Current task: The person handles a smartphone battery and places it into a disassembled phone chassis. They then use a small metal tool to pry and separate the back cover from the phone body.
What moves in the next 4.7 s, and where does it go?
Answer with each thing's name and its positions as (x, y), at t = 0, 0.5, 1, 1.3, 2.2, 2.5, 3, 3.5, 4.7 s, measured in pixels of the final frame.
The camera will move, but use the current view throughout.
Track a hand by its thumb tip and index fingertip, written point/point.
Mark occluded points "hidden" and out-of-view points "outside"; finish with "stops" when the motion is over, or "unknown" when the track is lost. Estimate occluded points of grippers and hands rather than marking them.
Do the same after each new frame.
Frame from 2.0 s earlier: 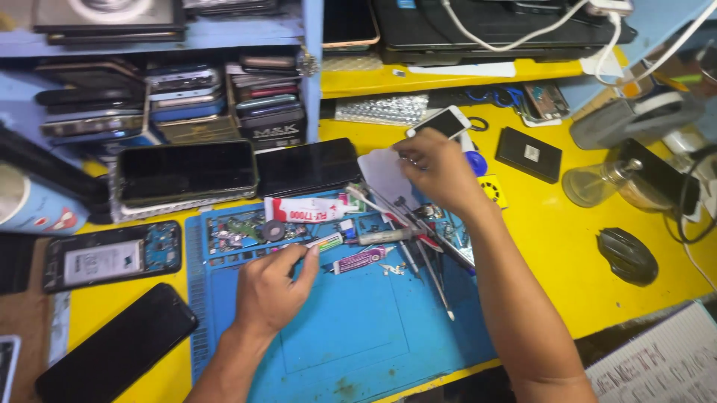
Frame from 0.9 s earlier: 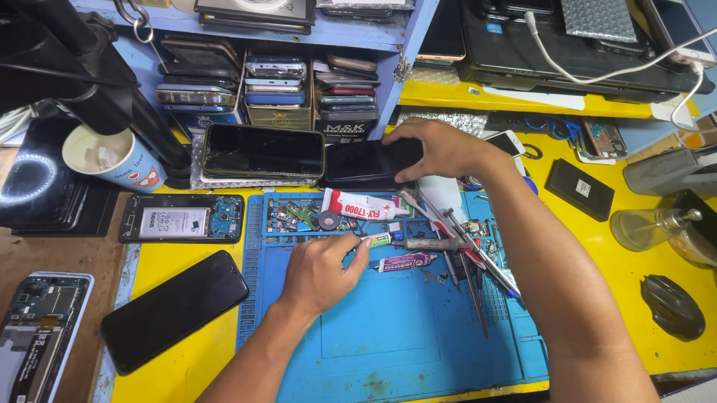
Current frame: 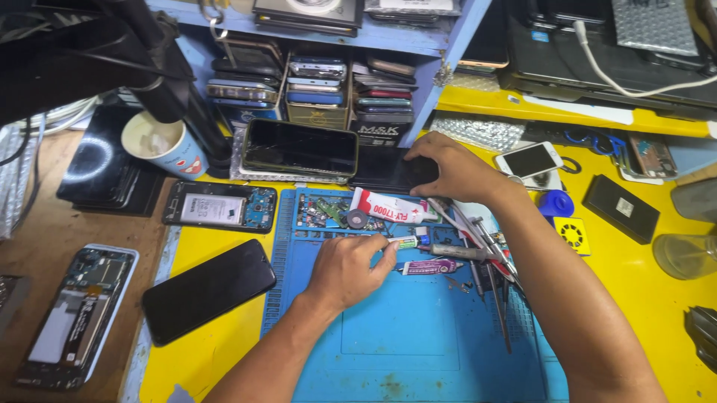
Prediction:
black smartphone with olive-edged case: (300, 148) (300, 148) (312, 148) (313, 139) (444, 177) (425, 175) (406, 168) stops
small purple tube: (429, 266) (429, 266) (429, 266) (429, 266) (429, 266) (429, 266) (426, 266) hidden (437, 232)
left hand: (395, 245)/(386, 252) (321, 187)/(315, 168) (298, 174)/(306, 126) (300, 167)/(297, 118) (427, 210)/(441, 155) (409, 200)/(424, 160) (382, 258)/(386, 237) (390, 241)/(399, 229) (425, 282)/(422, 280)
right hand: (413, 194)/(408, 158) (424, 244)/(424, 228) (449, 239)/(443, 231) (449, 239)/(444, 231) (456, 238)/(449, 232) (456, 239)/(449, 231) (432, 272)/(430, 260) (462, 218)/(456, 211) (547, 213)/(576, 198)

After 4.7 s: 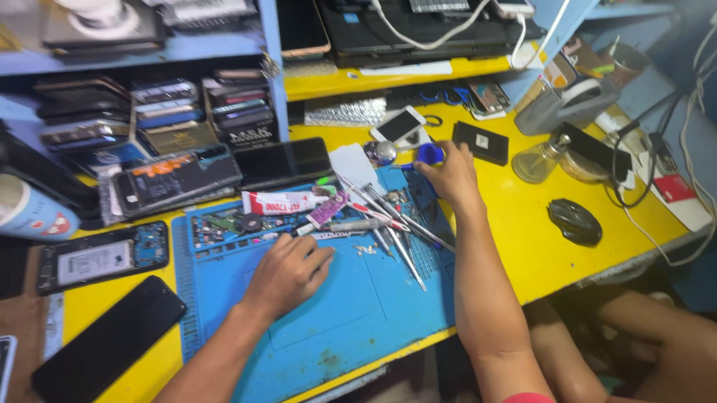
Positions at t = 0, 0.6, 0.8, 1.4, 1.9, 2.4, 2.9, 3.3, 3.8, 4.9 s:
yellow and blue fan box: (441, 168) (430, 162) (424, 158) (437, 143) outside stops
blue squeeze bottle with needle nozzle: (429, 154) (429, 154) (429, 154) (429, 154) (429, 154) (429, 154) (428, 146) (326, 22) outside outside
left hand: (330, 256)/(327, 256) (325, 250)/(324, 251) (325, 251)/(325, 251) (330, 252)/(329, 251) (327, 253)/(330, 245) (330, 245)/(330, 243) (327, 240)/(326, 240) (323, 240)/(326, 233) stops
right hand: (417, 164)/(436, 146) (411, 154)/(427, 142) (409, 156)/(424, 138) (425, 163)/(449, 121) (294, 18)/outside (384, 125)/(376, 123) (429, 166)/(418, 135) (318, 43)/(326, 9) outside outside

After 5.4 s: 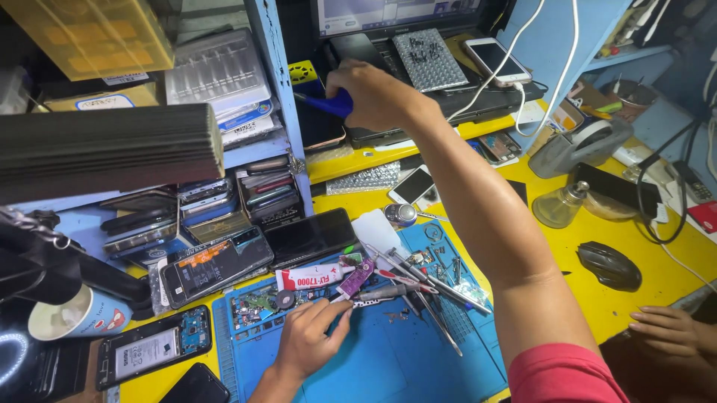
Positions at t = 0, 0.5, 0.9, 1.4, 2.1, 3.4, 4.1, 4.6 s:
blue squeeze bottle with needle nozzle: (336, 104) (314, 121) (314, 128) stops
open phone with orange-labelled battery: (217, 264) (217, 264) (217, 264) (217, 264) (217, 264) (236, 268) (316, 369) (308, 371)
left hand: (349, 311)/(350, 307) (348, 311)/(348, 306) (338, 302)/(338, 300) (235, 316)/(237, 308) outside/(180, 349) (242, 304)/(237, 237) (325, 401)/(315, 335) (320, 399)/(314, 332)
right hand: (345, 121)/(328, 101) (334, 124)/(315, 126) (358, 135)/(331, 127) (384, 263)/(383, 262) (379, 247)/(381, 249) (374, 254)/(377, 255) (363, 274)/(365, 273) (358, 373)/(315, 321)

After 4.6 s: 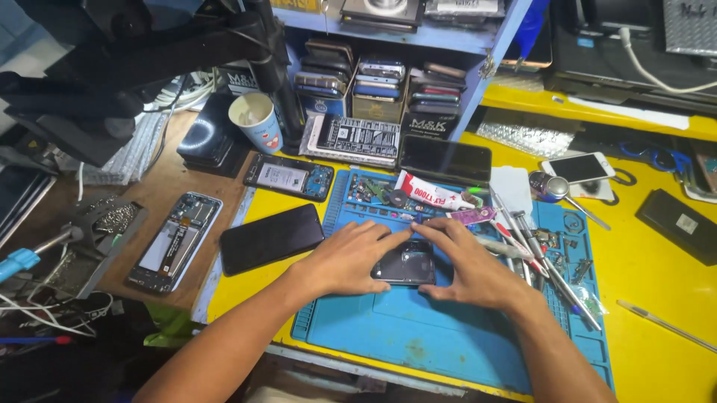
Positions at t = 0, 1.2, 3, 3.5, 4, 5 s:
open phone with orange-labelled battery: (387, 262) (363, 255) (386, 303) stops
dark phone back cover: (387, 268) (386, 264) (376, 240) stops
left hand: (385, 288)/(407, 235) (362, 257)/(389, 242) (371, 195)/(367, 203) (380, 198)/(376, 201) (383, 210)/(378, 211) (397, 261)/(394, 262)
right hand: (425, 292)/(413, 227) (428, 289)/(420, 216) (526, 198)/(524, 202) unknown

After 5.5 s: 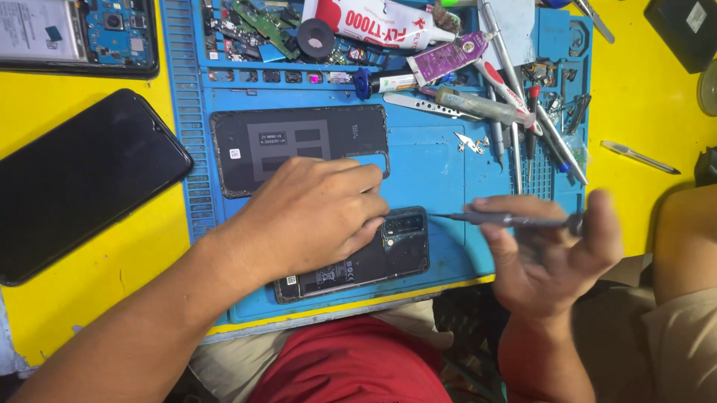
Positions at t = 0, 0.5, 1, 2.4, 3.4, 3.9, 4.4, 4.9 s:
open phone with orange-labelled battery: (352, 255) (365, 250) (380, 280) (300, 116) (288, 121) (295, 125) (291, 130) (307, 130)
silver precision screwdriver: (518, 219) (533, 12) stops
left hand: (376, 225)/(361, 221) (362, 278)/(368, 216) (341, 292)/(382, 232) (196, 36)/(393, 18) (220, 94)/(369, 69) (254, 96)/(367, 61) (271, 91)/(369, 67) (308, 104)/(372, 72)
right hand: (490, 227)/(594, 196) (546, 96)/(583, 29) (444, 290)/(425, 214) (588, 9)/outside (411, 224)/(378, 199) (403, 222)/(376, 199) (388, 222)/(371, 201) (390, 215)/(382, 207)

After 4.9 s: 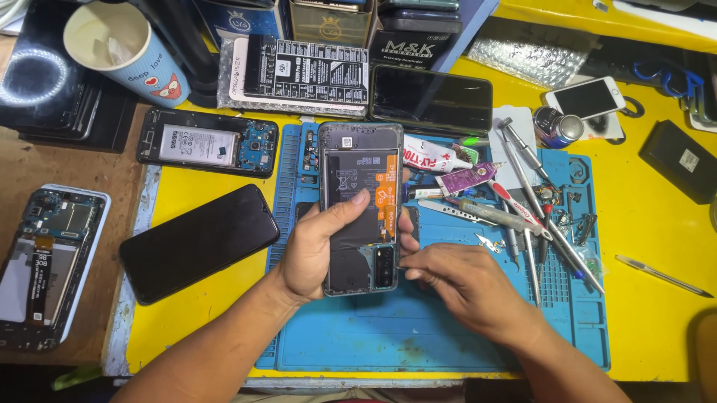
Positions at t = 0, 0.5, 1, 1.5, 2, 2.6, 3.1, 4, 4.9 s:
open phone with orange-labelled battery: (361, 208) (366, 211) (371, 217) (373, 212) (370, 217) (369, 213) (369, 213) (369, 215) (373, 220)
left hand: (363, 194)/(404, 179) (371, 203)/(405, 203) (377, 208)/(415, 194) (378, 203)/(402, 196) (386, 209)/(396, 193) (387, 209)/(392, 192) (387, 210)/(393, 190) (389, 213)/(393, 197) (391, 216)/(397, 195)
right hand: (411, 276)/(406, 271) (406, 277)/(404, 269) (410, 289)/(411, 278) (412, 285)/(414, 270) (404, 290)/(410, 268) (405, 283)/(408, 270) (407, 281)/(408, 269) (414, 270)/(406, 264) (409, 278)/(409, 268)

